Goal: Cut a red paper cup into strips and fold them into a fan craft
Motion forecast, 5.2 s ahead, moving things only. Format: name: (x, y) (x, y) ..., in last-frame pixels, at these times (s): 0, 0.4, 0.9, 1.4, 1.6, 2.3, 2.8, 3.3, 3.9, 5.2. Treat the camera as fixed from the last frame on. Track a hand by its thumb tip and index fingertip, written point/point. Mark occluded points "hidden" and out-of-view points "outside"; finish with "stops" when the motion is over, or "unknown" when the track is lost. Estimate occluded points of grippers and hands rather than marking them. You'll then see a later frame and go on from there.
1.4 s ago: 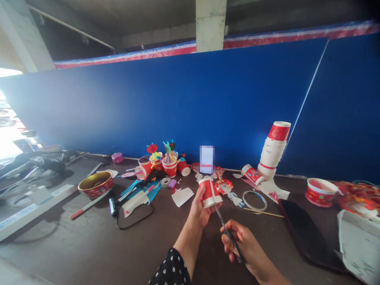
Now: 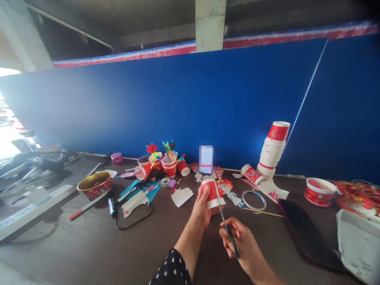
red and white paper cup: (213, 193) (213, 193) (214, 194) (218, 195) (217, 195) (221, 197) stops
black-handled scissors: (226, 226) (227, 226) (228, 226) (230, 223) (230, 223) (232, 223) (232, 222) (235, 222) stops
left hand: (210, 186)/(210, 184) (208, 185)/(212, 185) (210, 186)/(213, 186) (215, 188)/(217, 187) (214, 188)/(215, 186) (219, 190)/(218, 185) (218, 190)/(218, 185) (221, 192)/(220, 186) (221, 192)/(219, 184) (218, 190)/(222, 191)
right hand: (217, 227)/(222, 230) (216, 227)/(223, 231) (217, 226)/(223, 232) (220, 224)/(226, 231) (220, 222)/(226, 233) (222, 219)/(227, 229) (221, 221)/(228, 230) (223, 220)/(227, 226) (225, 218)/(231, 230) (225, 217)/(229, 229)

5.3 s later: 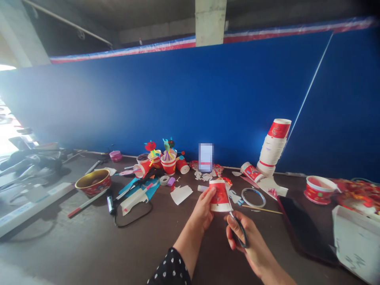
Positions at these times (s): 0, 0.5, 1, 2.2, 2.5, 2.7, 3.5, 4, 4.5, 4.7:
red and white paper cup: (220, 196) (208, 189) (214, 191) stops
black-handled scissors: (235, 219) (225, 227) stops
left hand: (216, 186)/(220, 187) (203, 181)/(208, 182) (209, 184)/(212, 183) stops
right hand: (226, 215)/(228, 228) (216, 229)/(222, 231) (215, 228)/(224, 230) (215, 228)/(223, 228) (214, 228)/(223, 228) (215, 227)/(223, 228) stops

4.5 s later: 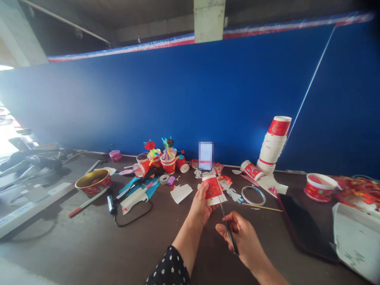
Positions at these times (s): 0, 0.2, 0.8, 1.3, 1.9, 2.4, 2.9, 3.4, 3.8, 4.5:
red and white paper cup: (214, 190) (214, 190) (214, 190) (214, 190) (218, 193) (222, 195) stops
black-handled scissors: (227, 222) (227, 223) (227, 223) (228, 223) (230, 221) (233, 219) (234, 218) (236, 218) stops
left hand: (209, 183)/(212, 182) (209, 183)/(212, 183) (209, 182)/(213, 182) (210, 182)/(211, 179) (216, 185)/(216, 182) (219, 187)/(219, 183) (220, 187)/(219, 182) (220, 187)/(220, 183) (221, 187)/(220, 182) (217, 186)/(218, 185)
right hand: (216, 223)/(223, 226) (216, 223)/(224, 226) (216, 225)/(224, 228) (216, 222)/(225, 227) (219, 218)/(226, 224) (222, 215)/(227, 223) (222, 218)/(227, 224) (222, 217)/(229, 224) (223, 216)/(230, 223) (225, 217)/(233, 225)

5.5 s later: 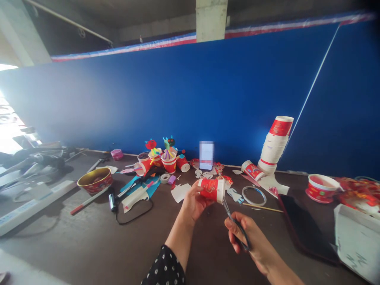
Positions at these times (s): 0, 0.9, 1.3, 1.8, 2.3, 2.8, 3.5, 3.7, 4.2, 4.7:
red and white paper cup: (212, 189) (216, 192) (214, 194) (206, 196) stops
black-handled scissors: (233, 219) (231, 218) (229, 223) (225, 228) stops
left hand: (203, 189)/(205, 178) (206, 184)/(206, 177) (206, 183)/(206, 178) (200, 180)/(199, 175) (200, 182)/(196, 173) (203, 183)/(199, 174) (196, 177)/(200, 175) (195, 175)/(202, 176) (196, 176)/(205, 180) (197, 176)/(207, 181)
right hand: (224, 217)/(230, 229) (220, 220)/(226, 224) (219, 223)/(225, 228) (218, 233)/(224, 234) (220, 232)/(224, 237) (220, 231)/(225, 237) (221, 228)/(225, 234) (221, 228)/(226, 235) (221, 229)/(227, 237) (219, 229)/(227, 238)

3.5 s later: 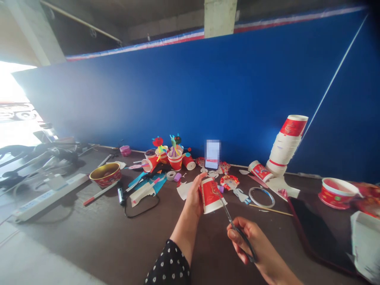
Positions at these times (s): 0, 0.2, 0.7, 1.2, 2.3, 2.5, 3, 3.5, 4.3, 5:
red and white paper cup: (212, 195) (212, 194) (213, 194) (212, 195) (218, 200) (220, 202) (221, 203) (223, 203) (222, 204) (209, 192)
black-handled scissors: (233, 225) (233, 225) (234, 226) (233, 226) (234, 225) (236, 224) (237, 224) (240, 224) (244, 223) (236, 221)
left hand: (202, 175)/(206, 173) (201, 174)/(208, 175) (202, 174)/(210, 179) (203, 175)/(212, 180) (209, 178)/(220, 185) (212, 180)/(223, 188) (213, 181)/(224, 189) (215, 181)/(224, 189) (216, 181)/(221, 186) (198, 180)/(200, 172)
right hand: (226, 228)/(230, 234) (227, 228)/(231, 235) (227, 229)/(232, 236) (225, 229)/(233, 237) (226, 226)/(230, 234) (227, 224)/(230, 233) (228, 223)/(232, 232) (230, 222)/(234, 233) (232, 218)/(234, 230) (235, 221)/(233, 234)

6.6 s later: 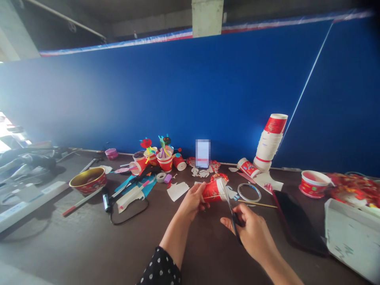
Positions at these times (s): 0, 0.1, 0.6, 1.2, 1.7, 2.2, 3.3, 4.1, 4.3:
red and white paper cup: (214, 191) (214, 191) (214, 189) (217, 191) (218, 191) (218, 191) (217, 186) (213, 184) (212, 183)
black-handled scissors: (233, 215) (233, 215) (234, 216) (234, 215) (235, 212) (234, 213) (235, 211) (228, 204) (227, 202)
left hand: (207, 181)/(208, 189) (207, 181)/(208, 188) (207, 181)/(206, 184) (210, 182)/(211, 187) (211, 183)/(212, 189) (211, 183)/(211, 189) (210, 182)/(208, 182) (209, 181)/(207, 178) (207, 180)/(206, 178)
right hand: (223, 218)/(233, 218) (223, 218)/(233, 218) (225, 219)/(235, 219) (225, 220)/(235, 217) (227, 215)/(236, 215) (226, 215)/(236, 218) (226, 215)/(237, 221) (220, 205)/(228, 207) (219, 203)/(228, 204)

